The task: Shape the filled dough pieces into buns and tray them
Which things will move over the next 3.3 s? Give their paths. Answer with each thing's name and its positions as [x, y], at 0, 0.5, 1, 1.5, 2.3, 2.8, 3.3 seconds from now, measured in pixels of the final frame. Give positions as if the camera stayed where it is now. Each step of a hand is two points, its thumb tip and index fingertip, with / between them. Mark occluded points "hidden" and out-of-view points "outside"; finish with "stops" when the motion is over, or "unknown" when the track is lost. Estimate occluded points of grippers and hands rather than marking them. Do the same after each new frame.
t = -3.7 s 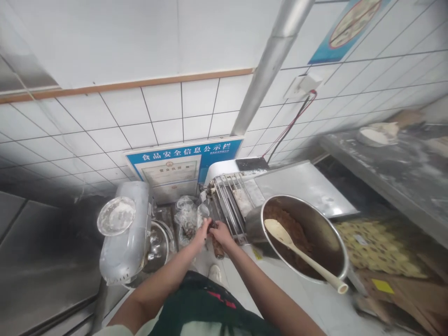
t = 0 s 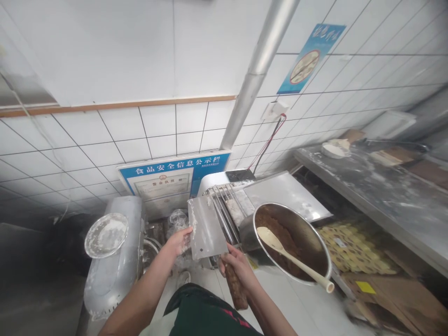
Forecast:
steel cleaver with wooden handle: [211, 237] [219, 246] [220, 247] [219, 239] [218, 252] [221, 254] [226, 248]
left hand: [192, 228]/[192, 231] [194, 209]/[194, 212] [189, 206]/[198, 216] [206, 242]/[205, 244] [199, 213]/[198, 216] [201, 204]/[201, 207] unknown
right hand: [222, 254]/[218, 251] [234, 267]/[226, 258] [236, 266]/[228, 260] [233, 260]/[229, 259] [235, 278]/[229, 273] [237, 279]/[231, 275] [237, 270]/[233, 267]

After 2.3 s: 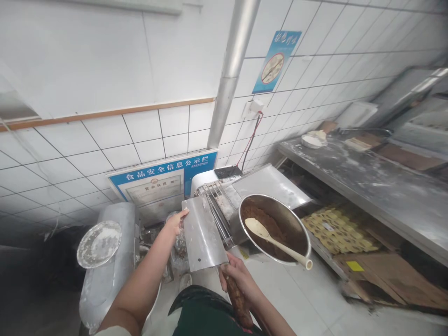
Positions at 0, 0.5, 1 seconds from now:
left hand: [189, 211]/[189, 214] [191, 202]/[191, 206] unknown

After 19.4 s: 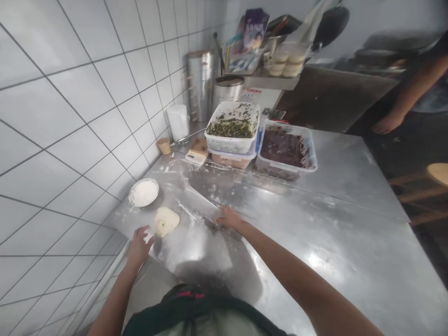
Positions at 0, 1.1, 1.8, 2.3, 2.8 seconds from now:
steel cleaver with wooden handle: hidden [194, 246] [219, 251] [206, 249] [207, 258]
left hand: [154, 236]/[149, 227] [193, 240]/[187, 224] [167, 230]/[171, 221] [195, 235]/[187, 209] [188, 210]/[187, 209]

